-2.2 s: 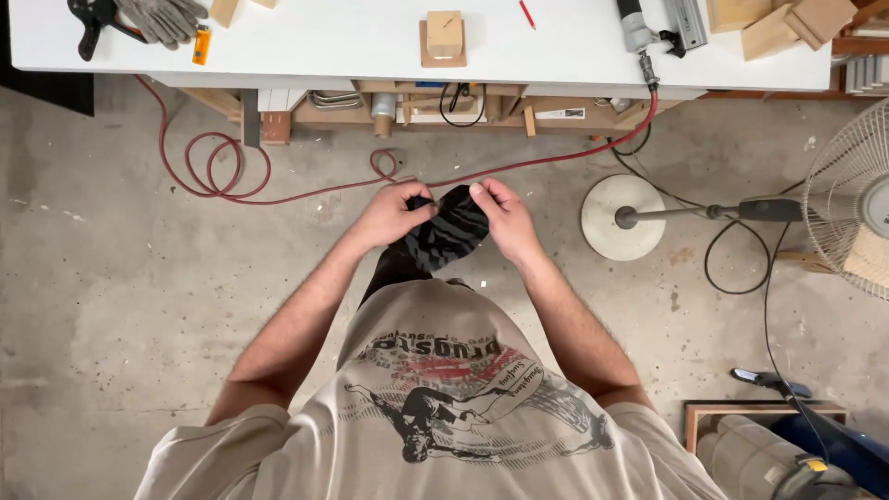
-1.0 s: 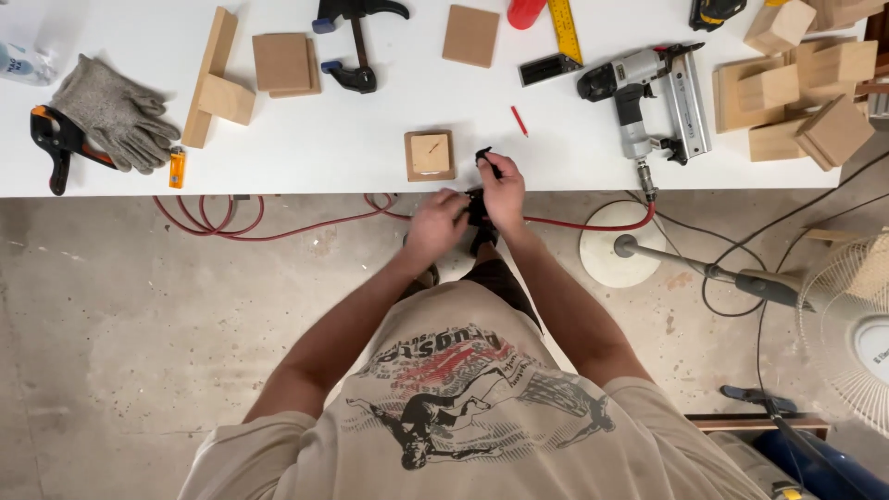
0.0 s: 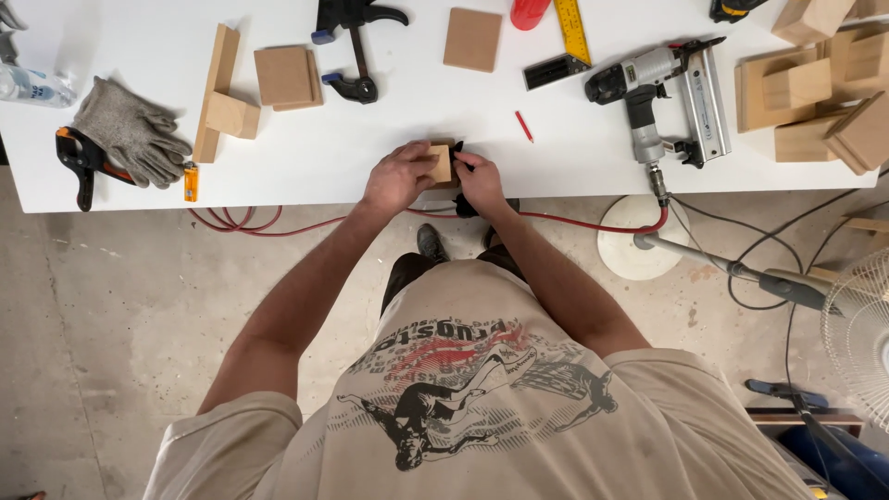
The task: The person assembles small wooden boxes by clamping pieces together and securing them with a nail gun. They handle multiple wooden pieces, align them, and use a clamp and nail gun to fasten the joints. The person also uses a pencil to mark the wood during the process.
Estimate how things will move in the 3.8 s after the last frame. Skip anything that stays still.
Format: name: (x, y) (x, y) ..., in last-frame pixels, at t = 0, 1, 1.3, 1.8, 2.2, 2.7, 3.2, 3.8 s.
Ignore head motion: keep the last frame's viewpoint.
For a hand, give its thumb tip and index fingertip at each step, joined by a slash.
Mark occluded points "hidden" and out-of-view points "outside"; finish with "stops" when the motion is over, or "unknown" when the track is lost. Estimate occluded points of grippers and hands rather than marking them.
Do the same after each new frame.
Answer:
black cloth rag: (463, 192) (461, 189) (462, 199) (462, 193) (472, 213) (470, 208) (473, 219) (454, 202)
right hand: (455, 161)/(454, 154) (455, 158)/(453, 146) (459, 172)/(456, 161) (458, 168)/(455, 156) (458, 163)/(457, 150) (461, 161)/(460, 149) (478, 193)/(476, 182) (453, 179)/(452, 163)

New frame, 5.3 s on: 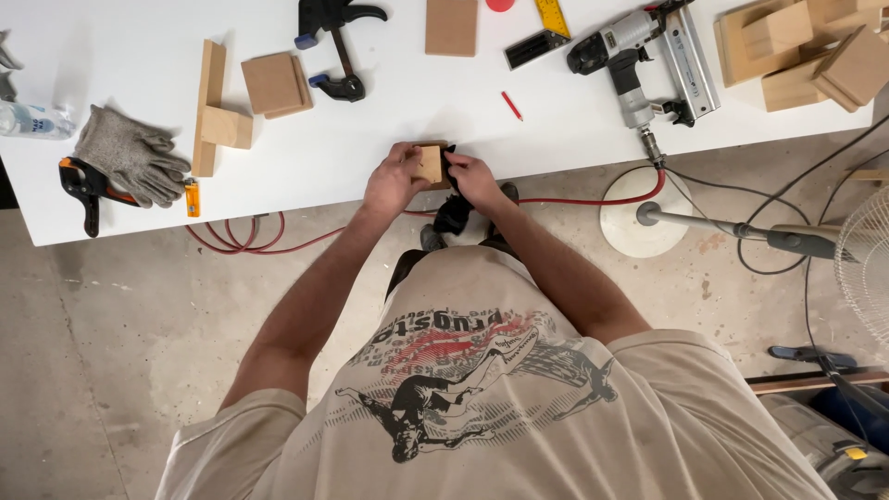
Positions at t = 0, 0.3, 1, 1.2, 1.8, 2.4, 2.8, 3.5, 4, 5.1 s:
left hand: (427, 185)/(419, 152) (426, 186)/(418, 153) (424, 187)/(418, 154) (426, 185)/(418, 154) (422, 194)/(405, 140) (421, 193)/(415, 156) (420, 195)/(414, 157) (421, 194)/(415, 156) (421, 192)/(415, 155) (418, 198)/(407, 161)
right hand: (448, 166)/(446, 154) (457, 179)/(451, 166) (451, 162)/(445, 148) (454, 176)/(445, 162) (463, 179)/(460, 165) (445, 173)/(438, 155) (451, 185)/(445, 170) (448, 169)/(442, 154) stops

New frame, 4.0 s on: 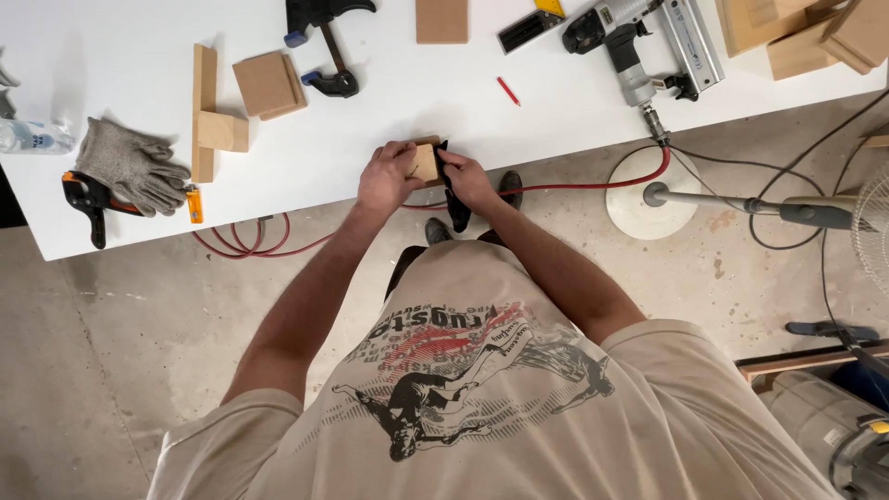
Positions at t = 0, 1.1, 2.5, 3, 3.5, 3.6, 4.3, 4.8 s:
right hand: (448, 164)/(440, 148) (448, 164)/(442, 149) (448, 165)/(437, 148) (447, 166)/(435, 148) (460, 188)/(450, 170) (455, 177)/(445, 161) (466, 178)/(458, 161) (445, 162)/(438, 143)

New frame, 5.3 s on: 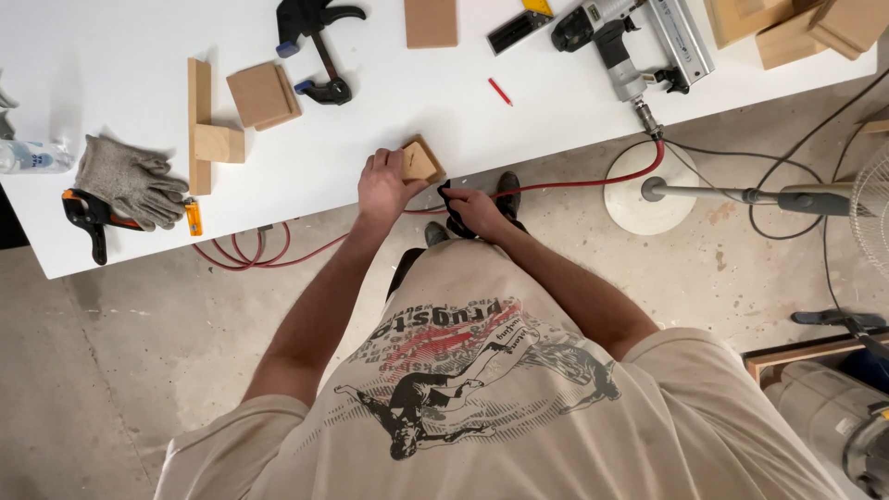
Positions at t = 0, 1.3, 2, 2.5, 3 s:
black cloth rag: (454, 217) (464, 216) (446, 194) (456, 219) (450, 190)
right hand: (453, 205)/(443, 192) (465, 198)/(455, 184) (442, 163)/(436, 148) (457, 202)/(448, 190) (447, 174)/(441, 160)

